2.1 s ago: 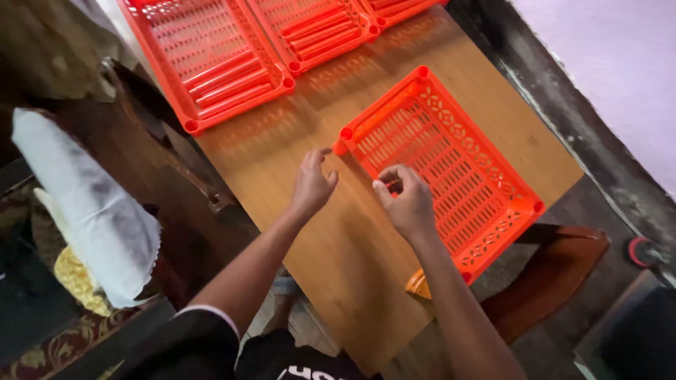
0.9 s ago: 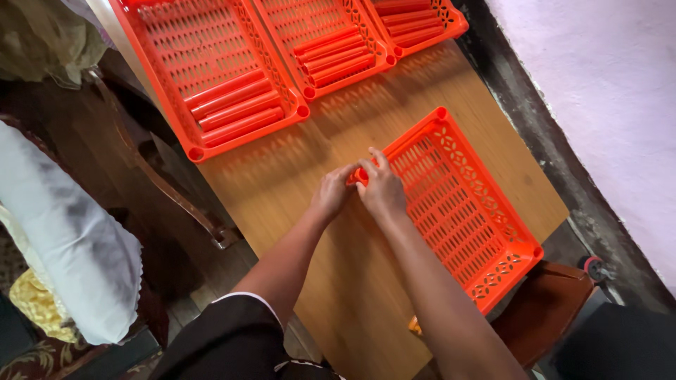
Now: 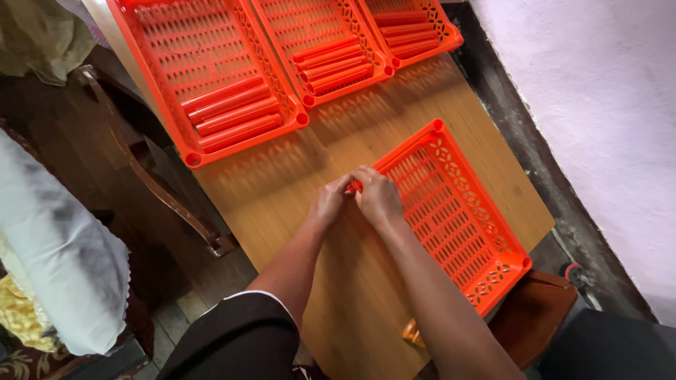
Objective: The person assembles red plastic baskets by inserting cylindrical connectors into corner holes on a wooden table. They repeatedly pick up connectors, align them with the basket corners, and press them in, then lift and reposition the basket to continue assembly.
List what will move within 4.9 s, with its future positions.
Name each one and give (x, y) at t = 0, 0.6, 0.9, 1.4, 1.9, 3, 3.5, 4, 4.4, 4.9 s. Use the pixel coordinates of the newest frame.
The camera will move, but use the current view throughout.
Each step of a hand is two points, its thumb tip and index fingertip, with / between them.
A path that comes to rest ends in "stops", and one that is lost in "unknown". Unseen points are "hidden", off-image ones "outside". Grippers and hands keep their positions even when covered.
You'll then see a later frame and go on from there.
red plastic basket: (441, 218) (441, 219) (448, 203) (446, 200) (444, 206) stops
left hand: (353, 192)/(355, 177) (352, 194)/(356, 180) (348, 193)/(355, 184) (355, 193)/(355, 179) (342, 208)/(335, 174) outside outside outside outside (654, 343)/(652, 337)
right hand: (359, 191)/(354, 173) (360, 192)/(355, 173) (376, 166)/(369, 155) (373, 169)/(368, 158) (365, 186)/(379, 150) outside outside outside outside outside

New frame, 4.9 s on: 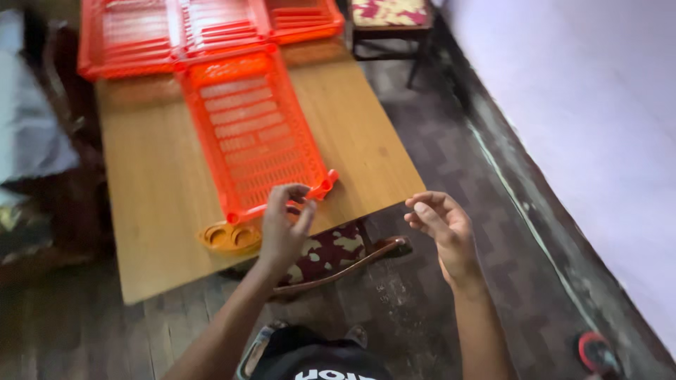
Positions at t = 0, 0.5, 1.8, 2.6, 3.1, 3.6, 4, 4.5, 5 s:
red plastic basket: (254, 135) (254, 135) (254, 135) (267, 119) (258, 136) (252, 107) (309, 86) (364, 90) (367, 107)
left hand: (312, 201)/(305, 191) (254, 168)/(246, 163) (394, 122)/(385, 123) (304, 150)/(285, 174) (298, 161)/(292, 173) (309, 122)/(289, 137) (368, 102)/(345, 136) (426, 112)/(404, 144) (422, 125)/(407, 156)
right hand: (421, 205)/(417, 200) (364, 145)/(361, 145) (472, 59)/(465, 60) (302, 5)/(298, 6) (259, 42)/(251, 43) (263, 6)/(254, 9) outside outside/(352, 12) (360, 30)/(358, 39)

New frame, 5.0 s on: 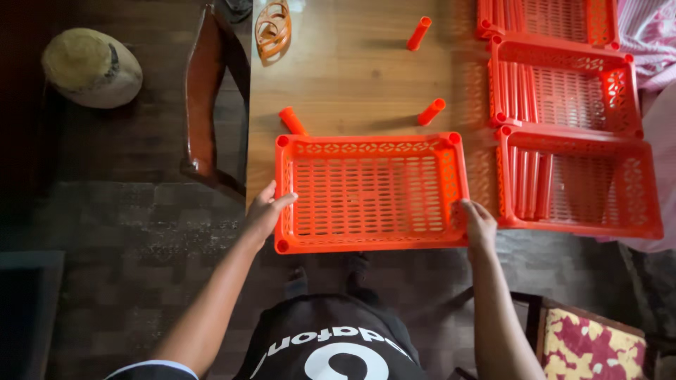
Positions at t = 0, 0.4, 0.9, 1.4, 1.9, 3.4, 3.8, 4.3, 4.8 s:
red plastic basket: (371, 193) (365, 188) (366, 185) (358, 177) (358, 177) (358, 177) (358, 177) (360, 180) (356, 168)
short red cylindrical connector: (293, 121) (293, 121) (293, 121) (293, 121) (293, 121) (288, 141) (296, 142) (299, 137) (299, 137)
left hand: (294, 196)/(277, 182) (298, 186)/(273, 174) (298, 183)/(275, 171) (274, 175)/(264, 167) (251, 156)/(248, 151) (251, 147)/(253, 145) (244, 161)/(246, 157) (259, 159)/(257, 153) (268, 141)/(271, 134)
right hand: (465, 203)/(458, 204) (449, 203)/(447, 203) (446, 200)/(447, 204) (448, 193)/(458, 187) (314, 118)/(317, 112) (295, 141)/(290, 131) (290, 148)/(295, 118) (447, 179)/(465, 180) (436, 173)/(435, 173)

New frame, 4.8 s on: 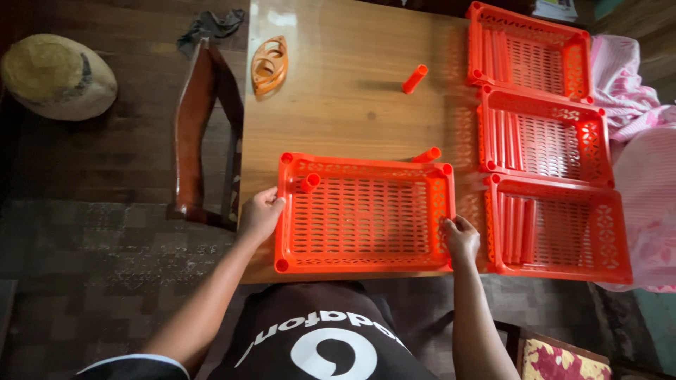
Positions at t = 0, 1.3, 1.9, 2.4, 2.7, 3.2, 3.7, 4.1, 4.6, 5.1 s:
short red cylindrical connector: (415, 79) (415, 79) (415, 79) (415, 79) (415, 79) (407, 74) (422, 75) (419, 170) (406, 201) (412, 220)
short red cylindrical connector: (309, 183) (309, 183) (316, 186) (319, 187) (327, 199) (330, 195) (337, 197) stops
short red cylindrical connector: (427, 156) (388, 172) (358, 191) (365, 193) (370, 189) stops
left hand: (281, 200)/(283, 191) (361, 207)/(361, 203) (328, 193)/(323, 173) (324, 208)/(326, 196) (332, 214)/(327, 201) (336, 206)/(332, 198) (330, 203)/(325, 198) (351, 189)/(347, 186) (350, 206)/(346, 207) (334, 219)/(336, 216)
right hand: (446, 220)/(443, 218) (386, 172)/(387, 163) (370, 193)/(375, 185) (377, 196)/(383, 187) (408, 167)/(412, 164) (411, 81)/(420, 51) (428, 77)/(436, 68) (428, 181)/(435, 177) (413, 210)/(421, 206) (425, 220)/(425, 221)

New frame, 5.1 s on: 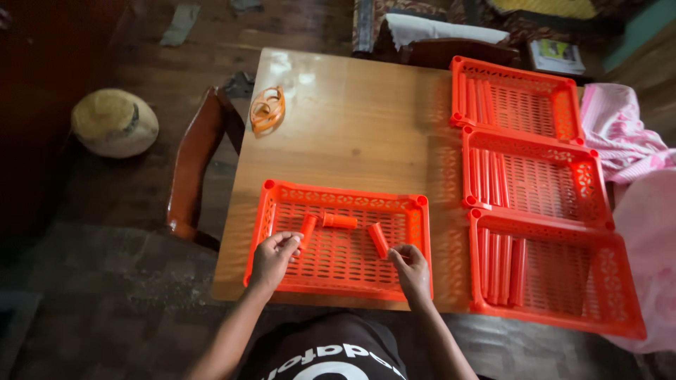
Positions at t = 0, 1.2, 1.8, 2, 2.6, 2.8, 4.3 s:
left hand: (296, 238)/(300, 237) outside/(186, 374) (56, 350)/(123, 354) (52, 340)/(119, 340) outside/(73, 353) outside/(83, 358) outside
right hand: (391, 251)/(393, 253) outside outside outside outside outside outside

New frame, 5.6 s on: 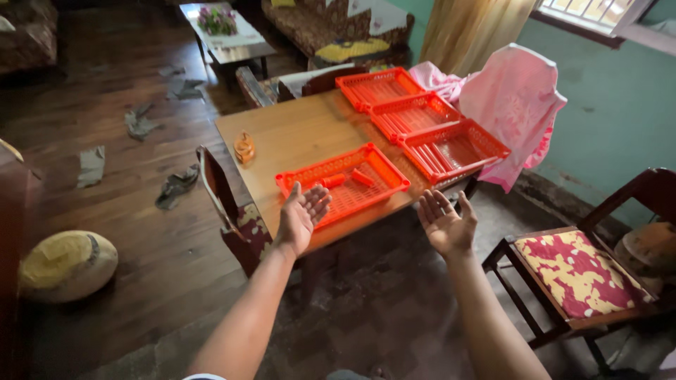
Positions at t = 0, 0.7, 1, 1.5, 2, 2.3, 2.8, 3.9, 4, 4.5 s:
red plastic basket: (342, 185) (342, 185) (342, 185) (342, 185) (334, 185) (328, 183) stops
short red cylindrical connector: (361, 177) (361, 177) (361, 177) (361, 177) (361, 177) (361, 177) (361, 177) (349, 178) (344, 182) (341, 185)
short red cylindrical connector: (308, 200) (308, 200) (308, 200) (308, 200) (308, 200) (308, 200) (308, 200) (308, 200) (308, 200) (294, 190)
orange boat-shaped holder: (244, 148) (244, 148) (244, 148) (244, 148) (244, 148) (244, 148) (234, 140) (270, 105) stops
left hand: (295, 185)/(320, 188) (328, 204)/(335, 203) (317, 197)/(316, 199) (297, 196)/(281, 195) (294, 188)/(273, 195) (290, 184)/(273, 185) (248, 153)/(231, 145) (286, 134)/(267, 119) (288, 142)/(272, 127) (319, 163)/(312, 157)
right hand: (463, 195)/(437, 193) (435, 175)/(425, 180) (407, 177)/(403, 182) (391, 160)/(390, 162) (369, 158)/(371, 157) (366, 157)/(369, 152) (352, 145)/(353, 139) (338, 153)/(338, 151) (339, 156)/(339, 152) (337, 165)/(337, 158)

